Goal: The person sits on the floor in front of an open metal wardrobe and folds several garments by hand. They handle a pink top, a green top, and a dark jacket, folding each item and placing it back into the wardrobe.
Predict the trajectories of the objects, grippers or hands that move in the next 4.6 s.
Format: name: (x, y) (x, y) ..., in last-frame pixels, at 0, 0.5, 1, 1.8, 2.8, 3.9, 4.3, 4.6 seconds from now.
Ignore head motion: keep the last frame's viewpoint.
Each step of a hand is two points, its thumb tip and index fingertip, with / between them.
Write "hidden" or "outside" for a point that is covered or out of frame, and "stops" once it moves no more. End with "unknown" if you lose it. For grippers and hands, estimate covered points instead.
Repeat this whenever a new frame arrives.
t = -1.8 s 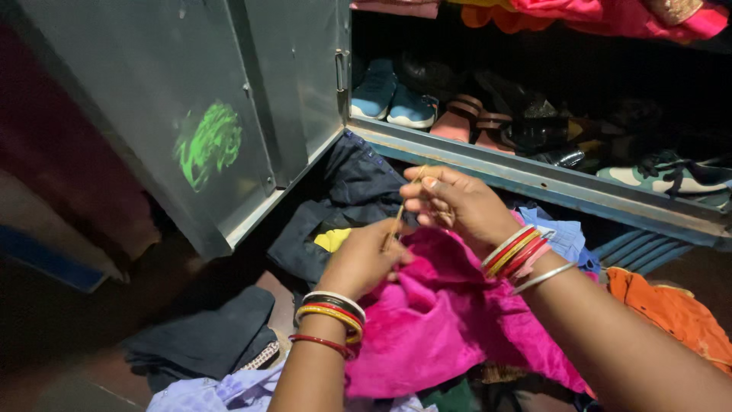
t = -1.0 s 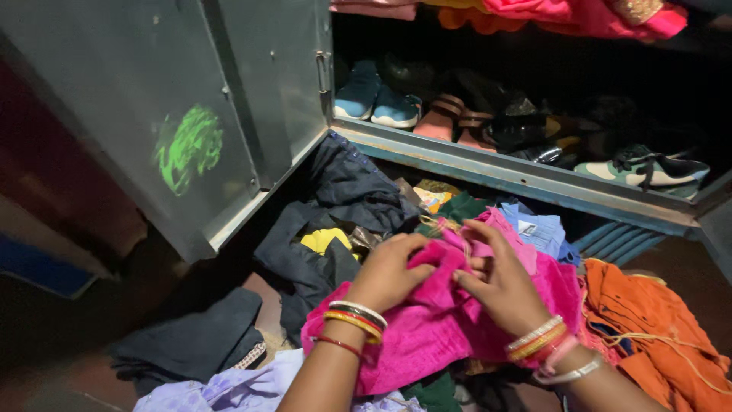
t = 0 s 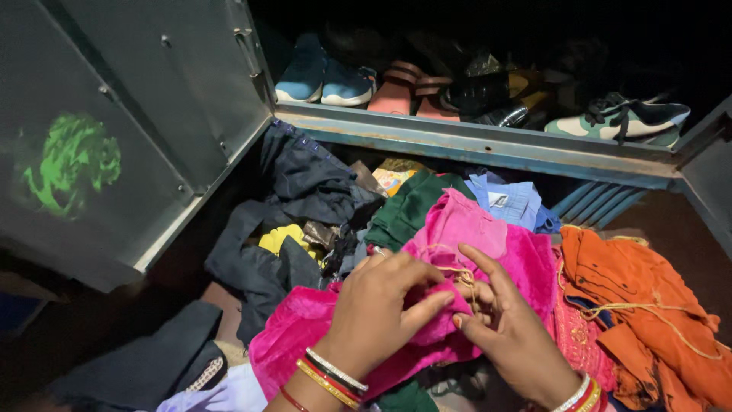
pink velvet top: (440, 298) (429, 290) (421, 293) (424, 302) (431, 307) (432, 309) (461, 296) (539, 286)
left hand: (448, 300)/(435, 283) (436, 299)/(430, 278) (403, 272)/(397, 254) (421, 303)/(418, 292) (433, 283)/(437, 229) (440, 290)/(442, 256) (435, 316)/(426, 269) (426, 306)/(421, 271)
right hand: (456, 323)/(459, 249) (446, 303)/(442, 271) (457, 308)/(445, 284) (446, 300)/(441, 292) (457, 287)/(457, 264) (463, 277)/(465, 251) (549, 218)/(550, 208) (694, 175)/(695, 156)

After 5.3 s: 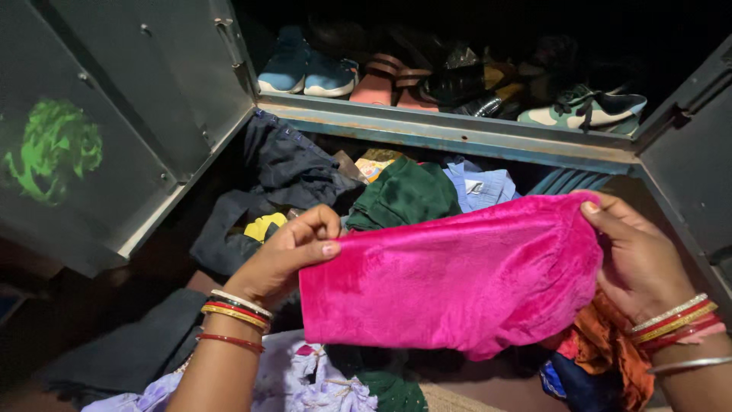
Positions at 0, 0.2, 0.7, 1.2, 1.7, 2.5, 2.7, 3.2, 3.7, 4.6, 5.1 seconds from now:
pink velvet top: (463, 275) (457, 283) (453, 289) (450, 288) (455, 291) (451, 293) (452, 292) (456, 291) (451, 289) (505, 95) (493, 2)
left hand: (334, 246)/(331, 242) (331, 248)/(338, 232) (337, 254)/(328, 238) (335, 255)/(327, 239) (341, 248)/(340, 245) (343, 244)/(340, 246) (355, 245)/(361, 237) (357, 244)/(361, 252) (339, 231)/(349, 234) outside outside
right hand: (591, 205)/(575, 201) (563, 221)/(548, 217) (558, 229)/(541, 221) (556, 229)/(542, 225) (564, 236)/(553, 228) (553, 237)/(542, 229) (543, 239)/(533, 235) (552, 236)/(539, 226) (556, 235)/(545, 229) outside outside

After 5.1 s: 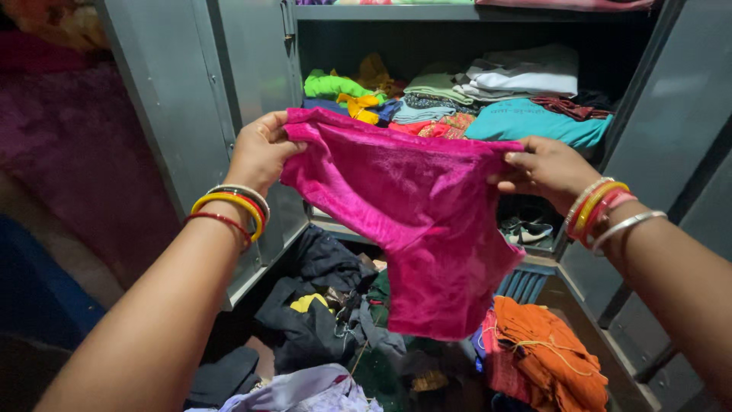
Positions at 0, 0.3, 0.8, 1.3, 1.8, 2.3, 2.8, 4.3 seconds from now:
pink velvet top: (423, 206) (464, 79) (509, 36) (500, 49) (405, 183) (423, 282) (353, 248) (343, 337)
lavender patterned garment: (303, 393) (368, 363) (424, 336) (437, 342) (431, 374) (424, 406) stops
left hand: (307, 143)/(310, 116) (309, 35)/(309, 1) outside (303, 14)/(301, 14) (286, 127)/(281, 129) (381, 191)/(376, 165) (349, 153)/(350, 146) (415, 341)/(415, 341)
right hand: (511, 154)/(503, 155) (579, 21)/outside outside outside (480, 129)/(479, 129) (412, 189)/(410, 190) (436, 251)/(430, 250) (452, 346)/(448, 343)

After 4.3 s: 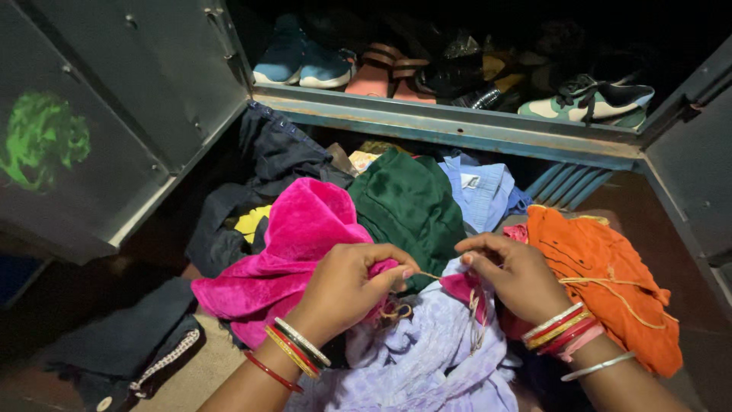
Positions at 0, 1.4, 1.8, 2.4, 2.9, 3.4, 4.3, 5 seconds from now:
pink velvet top: (297, 257) (301, 290) (283, 306) (372, 362) (322, 173) (359, 198) (433, 125) (387, 212)
lavender patterned garment: (429, 360) (405, 408) (425, 389) stops
left hand: (411, 271)/(411, 266) (325, 171)/(344, 161) outside unknown
right hand: (466, 257)/(460, 250) (446, 406)/(408, 367) (417, 210)/(392, 86) unknown

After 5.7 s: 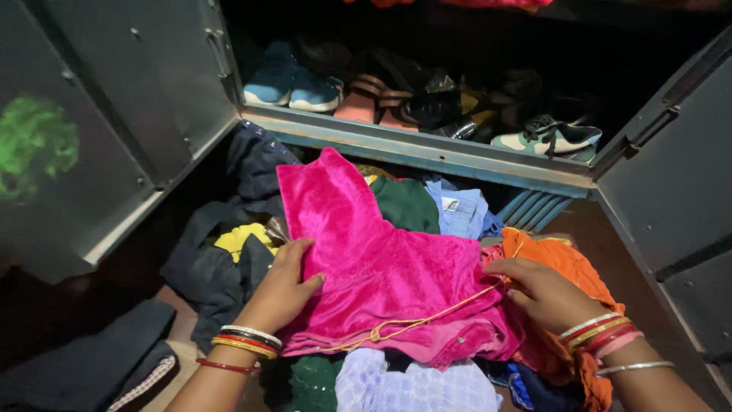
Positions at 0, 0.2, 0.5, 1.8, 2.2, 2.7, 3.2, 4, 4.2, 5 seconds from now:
left hand: (322, 276)/(310, 237) (316, 267)/(297, 239) (307, 261)/(297, 239) (306, 263)/(288, 231) (314, 269)/(289, 235) (311, 267)/(289, 230) (318, 271)/(296, 237) (379, 321)/(388, 302) (403, 349)/(406, 328) (314, 252)/(298, 236)
right hand: (505, 295)/(482, 272) (500, 295)/(498, 286) (589, 243)/(588, 237) (508, 347)/(510, 343) (519, 351)/(511, 339) (462, 376)/(433, 337) (455, 339)/(442, 307) (434, 344)/(426, 327) (431, 347)/(423, 322) (460, 299)/(456, 281)

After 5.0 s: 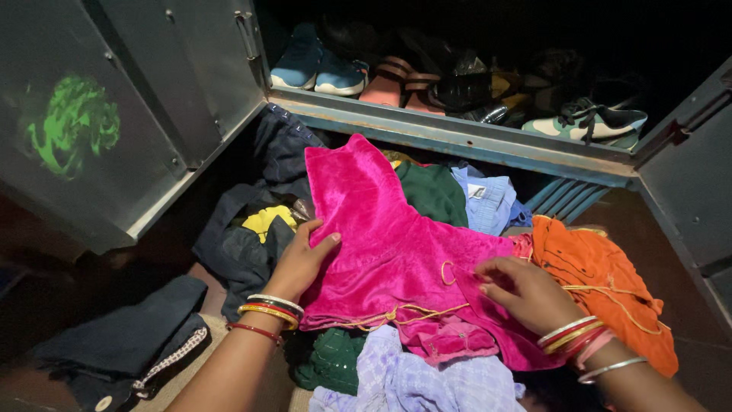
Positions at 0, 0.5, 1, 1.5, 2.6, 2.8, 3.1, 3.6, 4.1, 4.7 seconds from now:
left hand: (337, 236)/(321, 220) (326, 236)/(331, 214) (333, 243)/(331, 218) (330, 241)/(332, 216) (335, 250)/(326, 209) (332, 248)/(306, 207) (332, 289)/(328, 239) (333, 253)/(333, 233) (345, 249)/(351, 236) (305, 227)/(317, 210)
right hand: (484, 289)/(480, 271) (509, 267)/(506, 254) (488, 286)/(485, 260) (467, 310)/(451, 290) (483, 274)/(479, 252) (493, 283)/(494, 274) (471, 308)/(466, 266) (490, 275)/(502, 243) (485, 290)/(481, 278) (517, 268)/(494, 265)

